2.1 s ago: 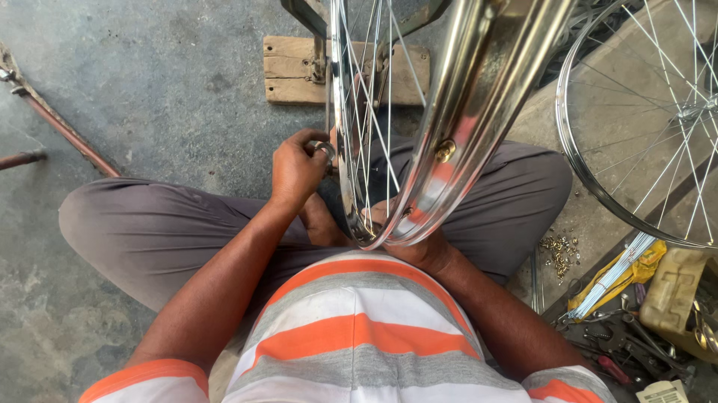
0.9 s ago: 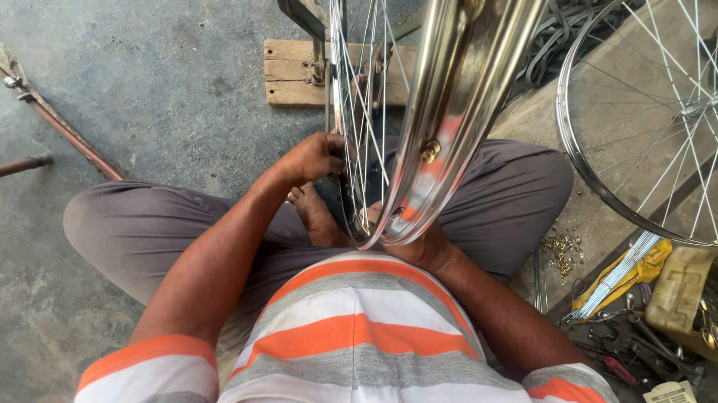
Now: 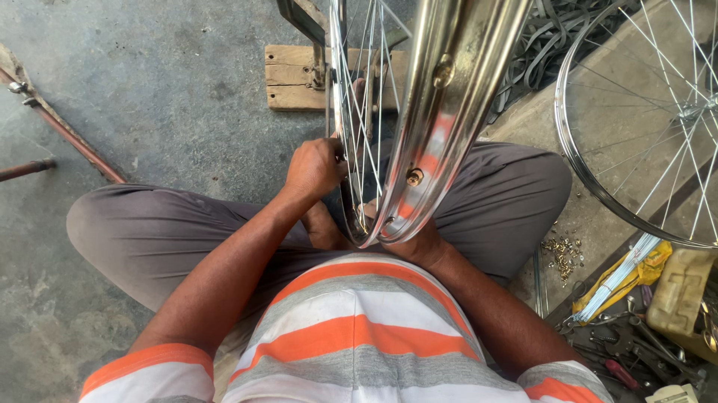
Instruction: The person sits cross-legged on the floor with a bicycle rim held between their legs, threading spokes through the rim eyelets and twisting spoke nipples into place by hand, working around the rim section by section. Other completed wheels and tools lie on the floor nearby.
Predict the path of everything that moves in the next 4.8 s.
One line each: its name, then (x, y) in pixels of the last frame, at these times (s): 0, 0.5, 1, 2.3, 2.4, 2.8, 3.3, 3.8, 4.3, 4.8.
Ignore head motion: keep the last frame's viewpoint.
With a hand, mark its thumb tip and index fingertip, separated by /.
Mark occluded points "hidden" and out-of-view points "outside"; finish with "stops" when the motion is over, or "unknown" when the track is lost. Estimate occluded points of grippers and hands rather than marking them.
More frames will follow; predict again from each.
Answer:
chrome spoked bicycle wheel: (424, 112) (425, 112) (428, 111) (433, 112) (427, 112) (440, 110) (443, 111) (427, 113) stops
small metal spoke wrench: (339, 156) (337, 154) (320, 136) (337, 163) (337, 164) (338, 164) (341, 166) (330, 152) (337, 156) (336, 159)
left hand: (345, 163)/(338, 160) (344, 162)/(347, 146) (321, 135)/(317, 123) (339, 166)/(340, 154) (340, 166)/(341, 155) (350, 171)/(342, 155) (344, 177)/(353, 170) (326, 153)/(328, 143) (336, 157)/(337, 146) (337, 159)/(337, 147)
right hand: (366, 223)/(367, 211) (369, 224)/(366, 212) (367, 230)/(369, 210) (366, 245)/(371, 223) (366, 241)/(372, 219) (367, 242)/(371, 221) (368, 253)/(376, 228) (369, 246)/(377, 232) (368, 240)/(375, 232) (369, 238)/(379, 231)

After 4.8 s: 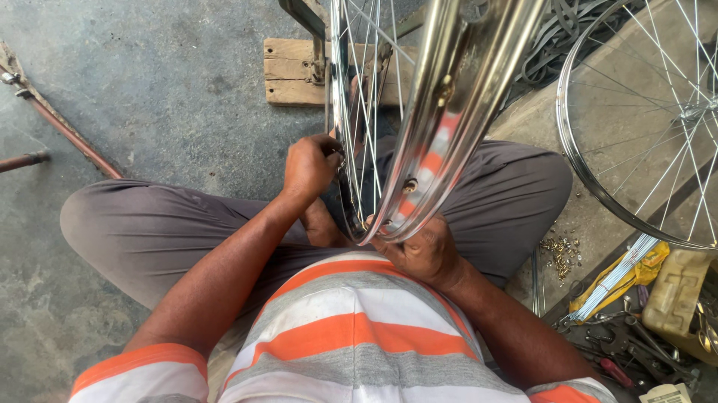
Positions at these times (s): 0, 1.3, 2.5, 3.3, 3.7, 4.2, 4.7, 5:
chrome spoked bicycle wheel: (430, 112) (429, 111) (438, 14) (440, 104) (440, 112) (450, 114) (442, 114) (442, 108)
small metal spoke wrench: (335, 156) (337, 148) (322, 136) (328, 146) (335, 156) (340, 161) (341, 151) (342, 145)
left hand: (336, 155)/(337, 144) (341, 163)/(341, 139) (324, 137)/(324, 123) (328, 152)/(331, 139) (340, 160)/(340, 145) (354, 173)/(344, 155) (347, 163)/(359, 155) (345, 151)/(358, 145)
right hand: (368, 236)/(377, 230) (363, 237)/(371, 218) (377, 228)/(379, 214) (371, 231)/(372, 213) (367, 234)/(370, 217) stops

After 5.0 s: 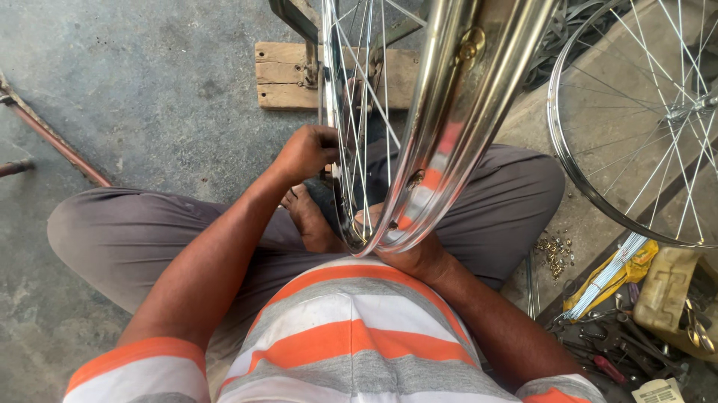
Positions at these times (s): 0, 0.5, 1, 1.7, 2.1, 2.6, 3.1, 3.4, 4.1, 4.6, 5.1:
small metal spoke wrench: (335, 149) (335, 158) hidden hidden (334, 153) (335, 158) (334, 156) (309, 136) (333, 154) (331, 149) (330, 145)
left hand: (339, 155)/(351, 148) (343, 162)/(331, 158) (344, 171)/(347, 142) (338, 165)/(350, 157) (335, 163)/(343, 152) (342, 168)/(337, 155) (339, 165)/(349, 151) (314, 138)/(313, 127) (343, 160)/(340, 145) (345, 150)/(348, 145) (328, 142)/(334, 138)
right hand: (359, 241)/(361, 225) (359, 237)/(363, 226) (358, 237)/(360, 225) (358, 237)/(359, 222) (357, 233)/(363, 229) (356, 238)/(366, 235) (357, 239)/(359, 224) (360, 252)/(369, 232) (363, 252)/(373, 242) (363, 248)/(374, 242) (361, 245)/(371, 235)

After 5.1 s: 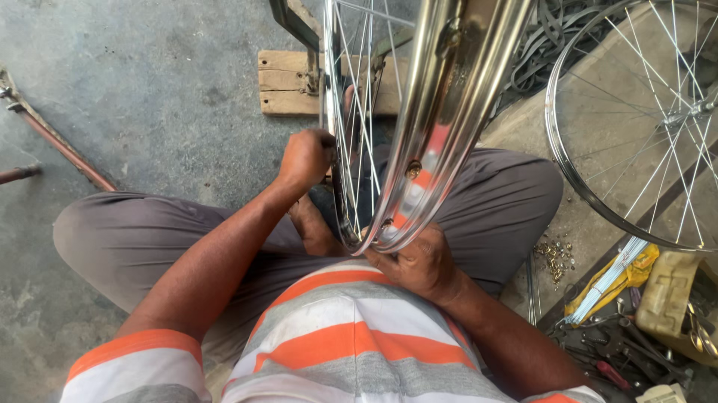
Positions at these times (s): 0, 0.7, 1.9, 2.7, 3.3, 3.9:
left hand: (329, 148)/(335, 143) (332, 153)/(334, 144) (346, 159)/(336, 154) (337, 146)/(337, 141) (331, 156)/(338, 144) (339, 170)/(341, 157)

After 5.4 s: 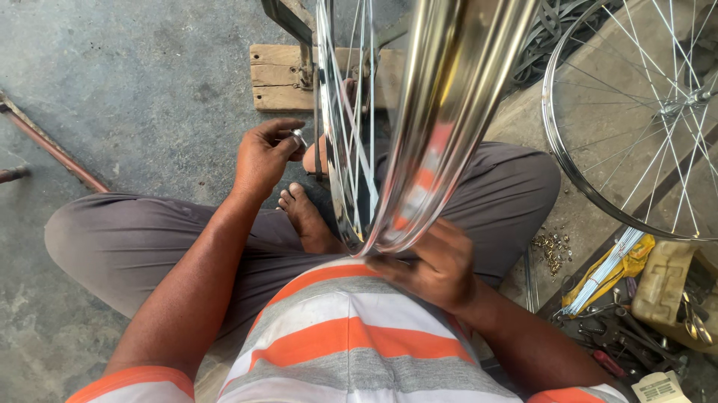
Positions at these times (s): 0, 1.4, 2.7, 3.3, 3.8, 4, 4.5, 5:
small metal spoke wrench: (298, 137) (298, 139) (326, 160) (329, 166) (330, 169) (330, 170) (330, 170) (332, 176)
left hand: (295, 139)/(300, 123) (302, 142)/(300, 125) (329, 167)/(330, 149) (337, 178)/(342, 171) (344, 157)/(337, 146) (336, 177)/(350, 166) (336, 177)/(347, 165) (339, 158)/(325, 151)
right hand: (368, 265)/(385, 231) (358, 243)/(364, 225) (366, 256)/(374, 241) (363, 259)/(369, 243) (361, 249)/(370, 236) (363, 250)/(371, 236) (361, 252)/(372, 236) (359, 244)/(369, 226)

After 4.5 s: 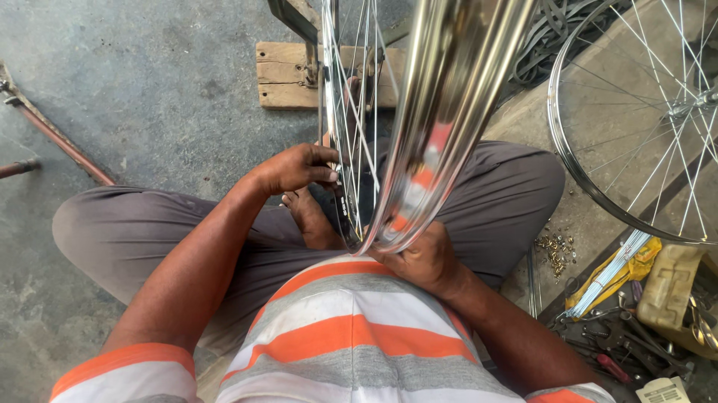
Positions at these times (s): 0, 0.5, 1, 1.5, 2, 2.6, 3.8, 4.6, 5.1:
chrome spoked bicycle wheel: (424, 112) (422, 111) (424, 108) (415, 112) (416, 113) outside outside outside outside
small metal spoke wrench: (333, 168) (335, 174) (338, 180) (335, 166) (323, 136) hidden hidden hidden hidden
left hand: (340, 175)/(350, 163) (343, 157)/(329, 149) (341, 193)/(357, 183) (342, 177)/(339, 164) (321, 140)/(320, 121) (329, 154)/(332, 150) (327, 140)/(319, 133) (326, 148)/(324, 143) (331, 142)/(334, 137)
right hand: (363, 249)/(373, 233) (360, 241)/(370, 223) (368, 258)/(377, 232) (364, 233)/(369, 221) (366, 235)/(372, 220) (356, 230)/(355, 214) (349, 235)/(362, 225) (350, 230)/(359, 223) (360, 234)/(368, 223)

